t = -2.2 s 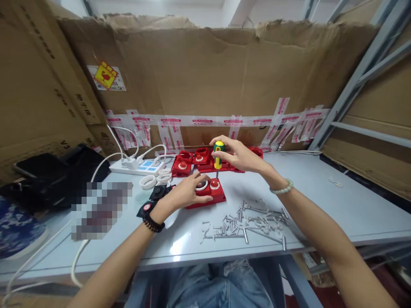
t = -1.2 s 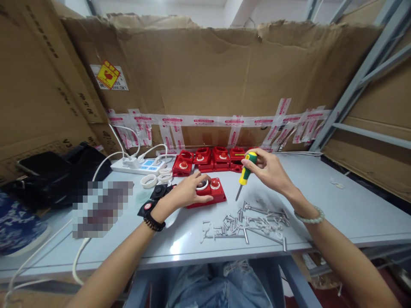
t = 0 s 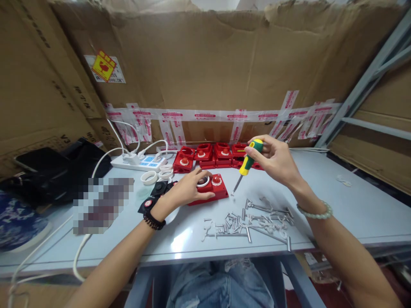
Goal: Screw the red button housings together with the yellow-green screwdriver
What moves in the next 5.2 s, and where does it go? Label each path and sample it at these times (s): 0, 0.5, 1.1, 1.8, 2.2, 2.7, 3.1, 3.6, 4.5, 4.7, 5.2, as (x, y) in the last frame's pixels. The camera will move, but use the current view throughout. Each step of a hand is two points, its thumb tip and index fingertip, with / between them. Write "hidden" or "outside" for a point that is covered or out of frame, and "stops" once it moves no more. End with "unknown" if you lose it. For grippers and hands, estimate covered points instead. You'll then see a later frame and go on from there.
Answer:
yellow-green screwdriver: (247, 163) (246, 167) (241, 158) (242, 158) (240, 158) (239, 160) (230, 161) (231, 160) (227, 160) (229, 163) (228, 164)
small silver screw: (232, 196) (235, 202) (222, 188) (226, 185) (225, 185) (226, 186) hidden hidden hidden hidden hidden
right hand: (245, 150)/(249, 146) (243, 153)/(246, 150) (241, 145)/(247, 141) (242, 145)/(248, 140) (238, 148)/(243, 143) (237, 151)/(242, 144) (230, 149)/(223, 135) (231, 149)/(223, 137) (228, 150)/(221, 140) (218, 157)/(225, 150) (232, 152)/(220, 143)

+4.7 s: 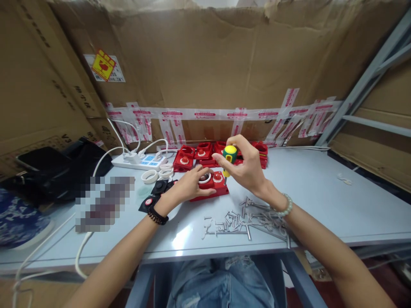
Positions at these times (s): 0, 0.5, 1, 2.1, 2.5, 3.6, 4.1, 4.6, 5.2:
right hand: (217, 155)/(224, 148) (231, 150)/(219, 141) (227, 148)/(226, 144) (231, 149)/(223, 134) (230, 147)/(227, 137) (233, 149)/(227, 137) (229, 147)/(226, 141) (222, 148)/(230, 147) (226, 148)/(229, 145)

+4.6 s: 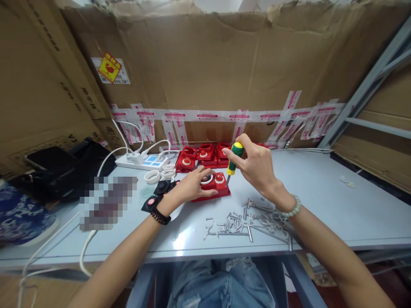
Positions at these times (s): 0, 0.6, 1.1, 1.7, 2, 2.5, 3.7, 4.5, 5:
yellow-green screwdriver: (233, 163) (234, 163) (232, 161) (236, 166) (230, 161) (230, 161) (233, 162) (268, 194) (271, 196)
left hand: (217, 192)/(215, 178) (217, 191)/(215, 178) (216, 192)/(215, 178) (217, 191)/(215, 177) (216, 191)/(216, 176) (217, 192)/(215, 177) (209, 197)/(212, 167) (214, 187)/(208, 166) (212, 186)/(208, 169)
right hand: (225, 150)/(233, 148) (229, 150)/(231, 147) (226, 151)/(233, 147) (240, 161)/(226, 153) (224, 154)/(225, 148) (224, 147)/(227, 148) (229, 145)/(233, 147) (259, 198)/(260, 199) (267, 200)/(266, 204)

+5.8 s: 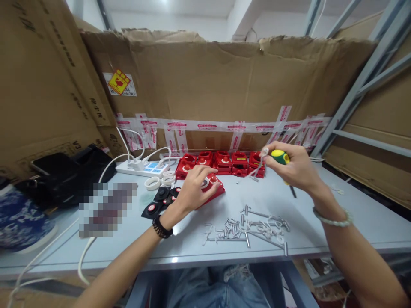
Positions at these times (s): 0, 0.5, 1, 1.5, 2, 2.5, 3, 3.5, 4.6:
yellow-green screwdriver: (283, 161) (261, 162) (249, 180) (242, 180) (241, 179) (242, 179) (242, 178) (241, 179) (247, 175)
metal T-shaped key with white cord: (257, 170) (234, 167) (227, 174) (227, 184) (227, 184) (227, 184) (227, 185) (227, 186) (236, 187)
left hand: (217, 183)/(217, 173) (220, 172)/(221, 174) (217, 171)/(218, 174) (225, 178)/(226, 177) (226, 175)/(221, 171) (226, 177)/(226, 174) (225, 173)/(220, 169) (226, 174)/(224, 169) (212, 184)/(216, 170)
right hand: (263, 157)/(264, 160) (246, 158)/(245, 160) (246, 181)/(243, 182) (231, 183)/(226, 178) (227, 181)/(223, 178) (228, 178)/(226, 179) (227, 178)/(223, 177) (226, 178)/(225, 178) (235, 174)/(232, 174)

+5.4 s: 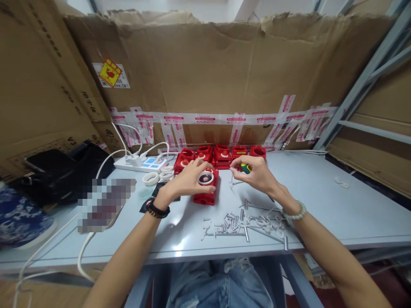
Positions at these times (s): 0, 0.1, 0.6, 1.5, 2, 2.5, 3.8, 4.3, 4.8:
yellow-green screwdriver: (247, 169) (248, 169) (248, 170) (246, 171) (246, 171) (245, 171) (260, 151) (256, 152) (255, 152)
red button housing with white ring: (206, 186) (206, 185) (211, 185) (209, 168) (209, 169) (208, 168) (204, 167) stops
left hand: (213, 187)/(213, 173) (207, 190)/(216, 175) (214, 195)/(220, 171) (216, 178)/(207, 158) (215, 178)/(207, 158) (215, 178)/(208, 157) (211, 172)/(202, 156) stops
right hand: (235, 170)/(233, 170) (236, 170)/(233, 170) (237, 171)/(234, 172) (231, 172)/(229, 173) (232, 172)/(230, 173) (231, 172)/(229, 173) (270, 138)/(276, 133) (268, 139)/(279, 136) (267, 138)/(274, 134)

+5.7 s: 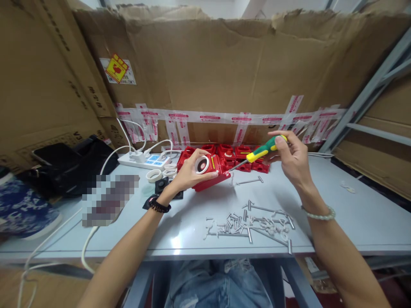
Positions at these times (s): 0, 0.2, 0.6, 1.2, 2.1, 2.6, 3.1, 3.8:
yellow-green screwdriver: (259, 153) (259, 156) (258, 158) (255, 156) (250, 156) stops
red button housing with white ring: (209, 169) (210, 169) (209, 166) (206, 161) (204, 160) stops
left hand: (217, 174)/(209, 158) (217, 175)/(210, 158) (217, 176)/(209, 156) (215, 172)/(207, 150) (212, 170)/(204, 150) stops
right hand: (276, 138)/(270, 137) (278, 138)/(269, 142) (269, 143)/(272, 158) (270, 142)/(270, 155) (261, 154)/(265, 151) (260, 151)/(265, 149) (262, 147)/(266, 156) (258, 152)/(264, 151)

